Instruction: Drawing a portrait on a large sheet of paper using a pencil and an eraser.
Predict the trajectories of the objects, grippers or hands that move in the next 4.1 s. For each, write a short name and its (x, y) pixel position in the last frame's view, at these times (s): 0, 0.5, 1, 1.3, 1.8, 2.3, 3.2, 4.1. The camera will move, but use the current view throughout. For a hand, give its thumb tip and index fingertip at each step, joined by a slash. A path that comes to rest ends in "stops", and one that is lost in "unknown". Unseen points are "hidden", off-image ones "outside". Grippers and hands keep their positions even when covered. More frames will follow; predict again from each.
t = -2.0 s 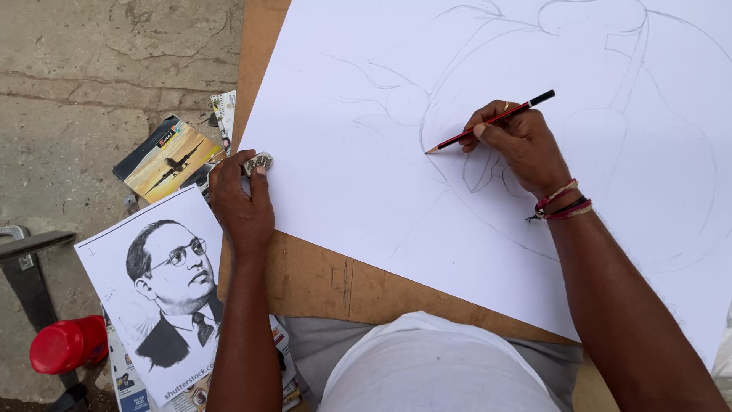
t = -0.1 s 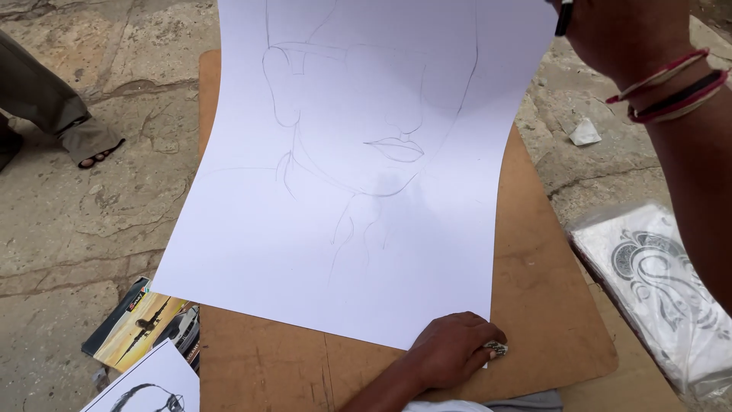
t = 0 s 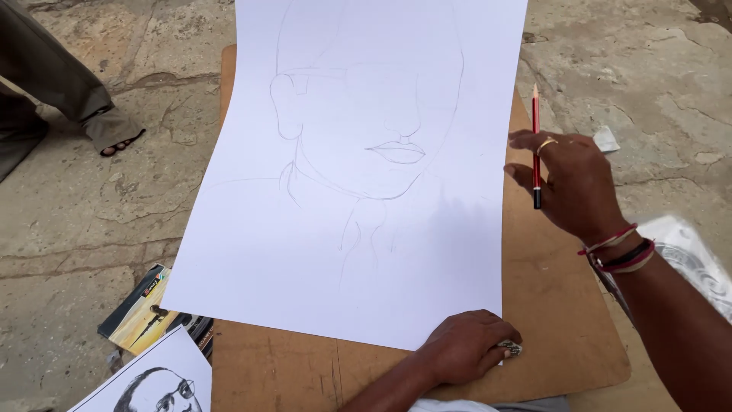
large white drawing sheet: (360, 154) (375, 186) (370, 189) (381, 186) (386, 192) (388, 189) (385, 206) (385, 206)
red and black pencil: (536, 147) (531, 276) (528, 274) (552, 269) (552, 276) stops
small worn eraser: (510, 348) (446, 317) (197, 257) (228, 274) (236, 295) (296, 296) stops
left hand: (507, 354)/(515, 345) (443, 323)/(441, 313) (196, 261)/(195, 251) (228, 280)/(229, 268) (242, 302)/(237, 291) (297, 299)/(295, 288) (302, 301)/(300, 293) (302, 302)/(298, 294)
right hand: (510, 166)/(521, 141) (503, 294)/(514, 265) (513, 288)/(512, 264) (525, 280)/(534, 258) (530, 284)/(537, 263) stops

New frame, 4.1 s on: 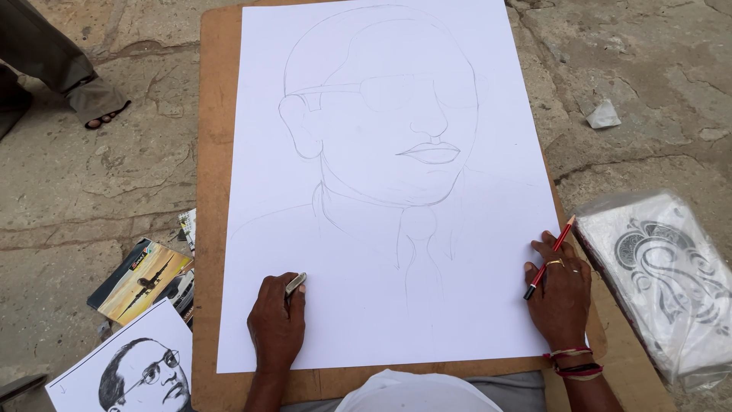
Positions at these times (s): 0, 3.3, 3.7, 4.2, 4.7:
red and black pencil: (550, 257) (548, 271) (493, 261) (487, 262) (498, 261)
small worn eraser: (295, 283) (314, 276) (300, 286) (298, 288) (313, 281)
left hand: (299, 287)/(296, 279) (317, 280)/(312, 271) (304, 290)/(300, 283) (302, 290)/(298, 282) (316, 284)/(311, 276)
right hand: (528, 266)/(534, 246) (526, 252)/(535, 237) (472, 270)/(473, 251) (468, 270)/(466, 253) (476, 269)/(477, 256)

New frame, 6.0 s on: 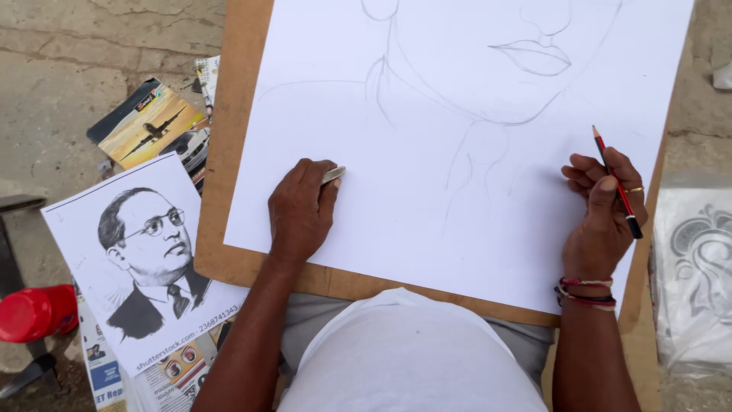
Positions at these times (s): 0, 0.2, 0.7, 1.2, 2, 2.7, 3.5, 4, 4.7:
red and black pencil: (616, 183) (628, 137) (631, 117) (622, 123) (615, 134) (605, 141) (576, 145) (595, 144) (621, 123)
right hand: (605, 176)/(602, 155) (632, 126)/(615, 114) (617, 104)/(610, 103) (606, 113)/(599, 111) (598, 124)/(591, 121) (585, 133)/(578, 128) (559, 136)/(552, 131) (575, 136)/(570, 131) (603, 112)/(597, 110)

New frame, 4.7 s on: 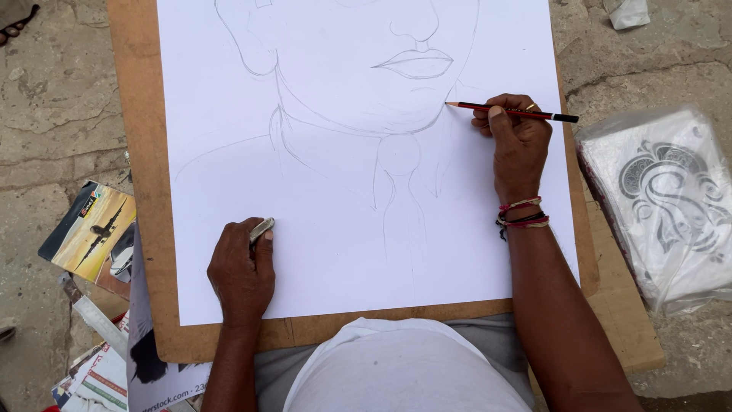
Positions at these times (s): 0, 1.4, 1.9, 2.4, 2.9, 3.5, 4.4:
large white drawing sheet: (366, 120) (362, 107) (367, 105) (411, 105) (425, 90) (411, 117) (435, 151)
red and black pencil: (511, 111) (589, 141) (589, 141) (628, 135) (578, 188) (377, 308) (397, 131)
small worn eraser: (261, 229) (201, 269) (198, 261) (227, 226) (263, 272) (160, 208) (318, 114)
left hand: (266, 230)/(260, 224) (217, 268)/(210, 262) (217, 259)/(210, 253) (233, 228)/(234, 219) (264, 270)/(270, 259) (168, 210)/(170, 206) (320, 121)/(317, 112)
right hand: (493, 106)/(489, 105) (563, 134)/(570, 122) (562, 138)/(567, 128) (588, 153)/(607, 117) (548, 186)/(555, 173) (361, 342)/(348, 328) (379, 161)/(382, 129)

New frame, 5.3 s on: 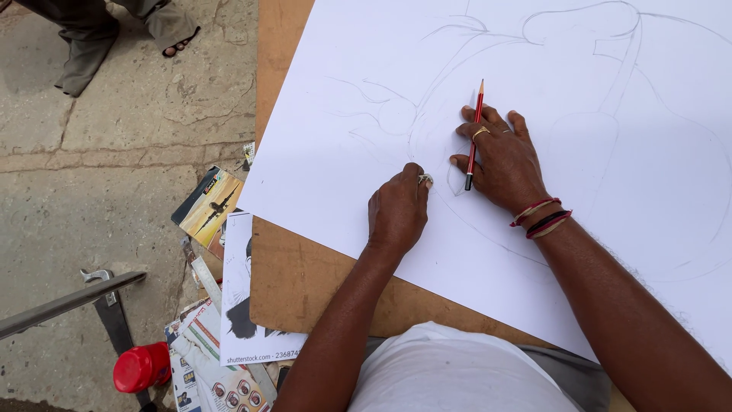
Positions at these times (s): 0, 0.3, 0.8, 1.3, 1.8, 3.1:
large white drawing sheet: (509, 154) (509, 154) (509, 154) (509, 154) (495, 159) (427, 143)
red and black pencil: (475, 135) (476, 136) (476, 138) (472, 139) (371, 288) (480, 111)
small worn eraser: (424, 180) (409, 165) (410, 110) (390, 214) (245, 189) (321, 161)
left hand: (427, 181)/(419, 177) (410, 166)/(404, 163) (409, 111)/(407, 106) (384, 208)/(380, 199) (247, 188)/(243, 184) (323, 161)/(320, 153)
right hand: (455, 161)/(462, 134) (457, 164)/(465, 136) (456, 166)/(464, 139) (453, 166)/(461, 139) (368, 310)/(354, 283) (456, 119)/(455, 122)

